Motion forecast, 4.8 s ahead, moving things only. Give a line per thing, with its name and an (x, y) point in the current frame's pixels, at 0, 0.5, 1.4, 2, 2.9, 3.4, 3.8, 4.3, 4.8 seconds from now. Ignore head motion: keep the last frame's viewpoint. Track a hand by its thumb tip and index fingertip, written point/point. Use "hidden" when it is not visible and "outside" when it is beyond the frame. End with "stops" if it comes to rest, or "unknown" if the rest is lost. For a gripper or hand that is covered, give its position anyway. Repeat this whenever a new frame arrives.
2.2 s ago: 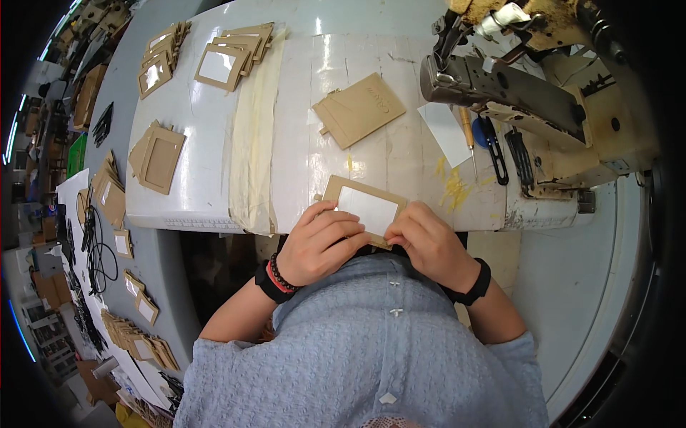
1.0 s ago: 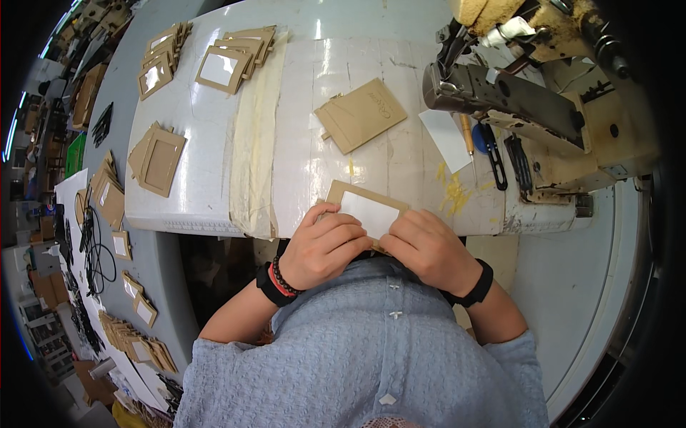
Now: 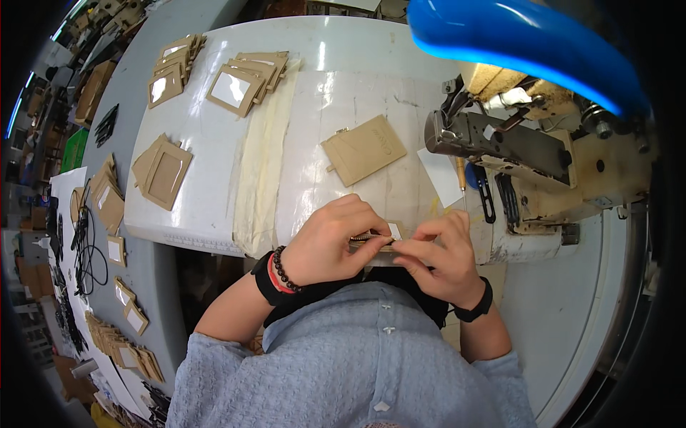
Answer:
tan zippered card holder with clear window: (375, 236) (359, 210) (355, 218) (347, 208) (347, 237) (363, 246) (363, 246) (368, 246) (358, 244)
left hand: (380, 242)/(382, 236) (366, 245)/(377, 231) (359, 252)/(373, 249) (360, 239)/(368, 226) (365, 217)/(364, 197) (373, 213)/(345, 204) (372, 211)/(346, 204) (380, 249)/(374, 230) (332, 218)/(329, 203)
right hand: (405, 255)/(403, 244) (389, 316)/(401, 311) (422, 304)/(422, 298) (398, 290)/(399, 287) (407, 259)/(394, 249) (402, 263)/(396, 268) (408, 265)/(403, 270) (429, 232)/(418, 237) (448, 223)/(436, 229)

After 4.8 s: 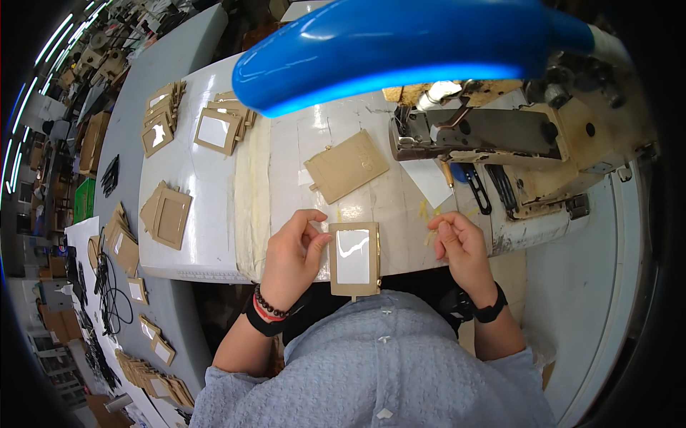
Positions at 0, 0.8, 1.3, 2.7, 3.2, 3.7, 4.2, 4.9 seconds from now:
tan zippered card holder with clear window: (354, 258) (350, 259) (355, 238) (356, 227) (360, 227) (360, 228) (360, 227) (368, 226)
left hand: (325, 237)/(320, 223) (342, 289)/(356, 249) (342, 255)/(353, 234) (359, 225)/(355, 221) (361, 228)/(357, 225) (363, 229)/(359, 227) (362, 230)/(358, 226) (365, 237)/(363, 229)
right hand: (441, 223)/(431, 230) (450, 229)/(436, 231) (404, 252)/(407, 253) (379, 243)/(382, 242) (381, 241)/(386, 244) stops

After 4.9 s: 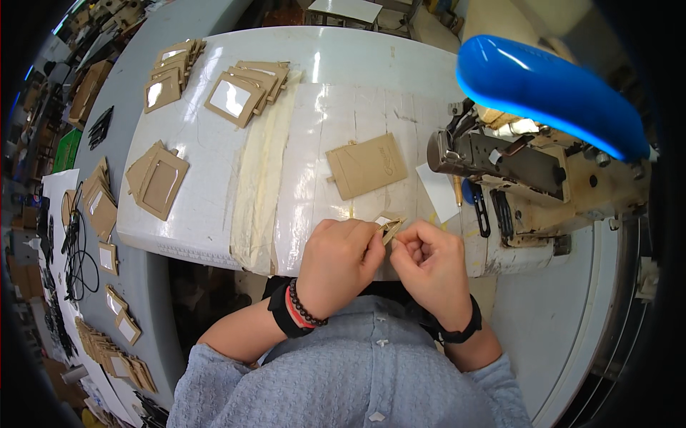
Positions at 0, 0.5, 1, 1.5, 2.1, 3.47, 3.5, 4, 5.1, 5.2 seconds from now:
tan zippered card holder with clear window: (381, 229) (363, 243) (366, 244) (371, 243) (371, 242) (374, 257) (375, 257) (384, 255) (377, 258) (376, 259)
sewing needle with thread: (390, 238) hidden hidden hidden hidden hidden hidden (434, 251) hidden hidden
left hand: (374, 240)/(374, 231) (380, 268)/(383, 255) (375, 284)/(381, 265) (384, 282)/(387, 266) (380, 285)/(387, 267) (361, 281)/(373, 276) (363, 281)/(375, 275) (367, 274)/(385, 267) (365, 295)/(371, 287) (364, 296)/(371, 289)
right hand: (396, 246)/(401, 249) (398, 264)/(399, 261) (406, 268)/(408, 265) (404, 277)/(406, 270) (403, 277)/(409, 269) (408, 277)/(405, 265) (405, 280)/(403, 269) (447, 232)/(441, 235) (419, 277)/(417, 272) (409, 288)/(404, 281)

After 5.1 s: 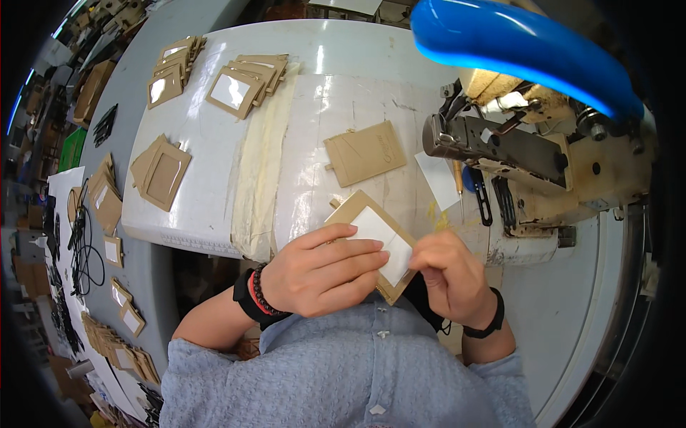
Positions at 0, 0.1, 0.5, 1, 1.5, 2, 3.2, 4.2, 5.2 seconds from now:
tan zippered card holder with clear window: (374, 244) (374, 244) (374, 245) (381, 259) (378, 247) (374, 219) (358, 219) (356, 196) (357, 199)
left hand: (362, 281)/(368, 273) (361, 282)/(368, 275) (364, 283)/(371, 276) (366, 270)/(374, 264) (376, 246)/(381, 239) (376, 234)/(375, 227) (365, 243)/(371, 233) (361, 192)/(359, 187) (363, 195)/(360, 187)
right hand: (417, 264)/(414, 258) (407, 275)/(401, 267) (398, 285)/(394, 275) (404, 269)/(396, 262) (401, 240)/(399, 231) (394, 249)/(388, 244) (440, 274)/(439, 274) (380, 208)/(383, 210) (377, 204)/(381, 209)

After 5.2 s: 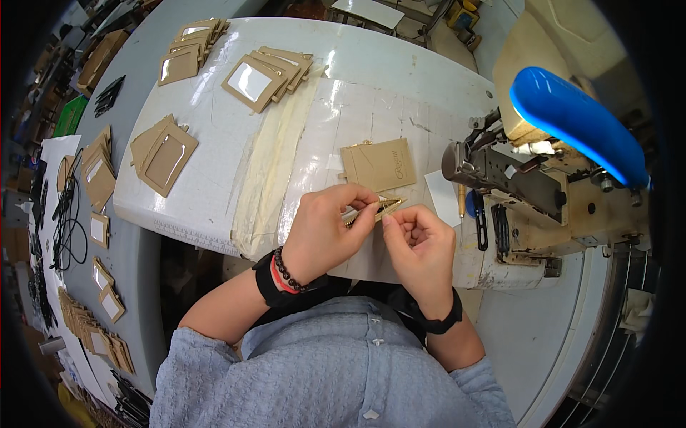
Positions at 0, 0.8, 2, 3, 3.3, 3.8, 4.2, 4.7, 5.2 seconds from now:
tan zippered card holder with clear window: (367, 211) (371, 223) (371, 220) (387, 274) (385, 277) (386, 276) (384, 252) stops
left hand: (373, 208)/(371, 199) (378, 269)/(390, 252) (365, 254)/(379, 245) (376, 272)/(382, 268) (380, 271)/(383, 269) (387, 266)/(387, 266) (378, 272)/(382, 272) (363, 279)/(370, 283) (364, 283)/(369, 287)
right hand: (385, 218)/(388, 223) (395, 253)/(404, 256) (460, 241)/(473, 238) (451, 215)/(442, 230) (498, 225)/(484, 236) (483, 245)/(482, 243) (441, 253)/(440, 249) (414, 296)/(411, 287) (407, 302)/(405, 287)

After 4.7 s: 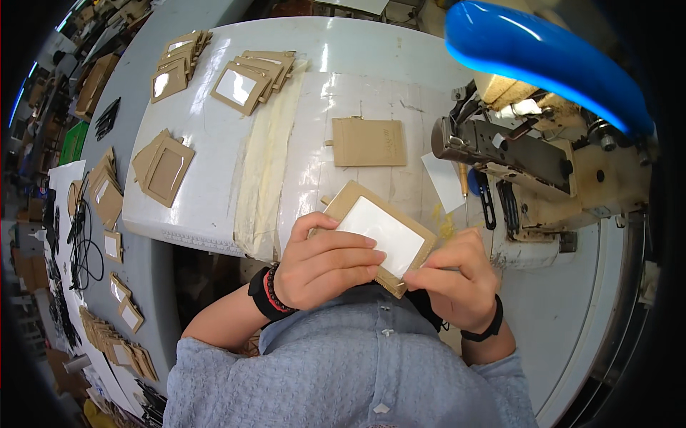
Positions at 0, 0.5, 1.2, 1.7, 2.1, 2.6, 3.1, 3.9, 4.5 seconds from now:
tan zippered card holder with clear window: (377, 236) (379, 240) (388, 261) (385, 254) (383, 235) (368, 221) (362, 231) (353, 233) (348, 216)
left hand: (364, 269)/(368, 272) (365, 272)/(368, 277) (371, 260)/(381, 263) (380, 249)/(380, 246) (377, 242)/(380, 238) (371, 255)/(376, 251) (363, 274)/(370, 270) (351, 278)/(363, 273) (339, 228)/(340, 226)
right hand: (417, 283)/(410, 274) (410, 290)/(405, 274) (415, 268)/(408, 261) (401, 242)/(398, 227) (396, 265)/(397, 248) (451, 320)/(452, 300) (456, 303)/(456, 290) (443, 286)/(451, 280) (454, 252)/(456, 248)

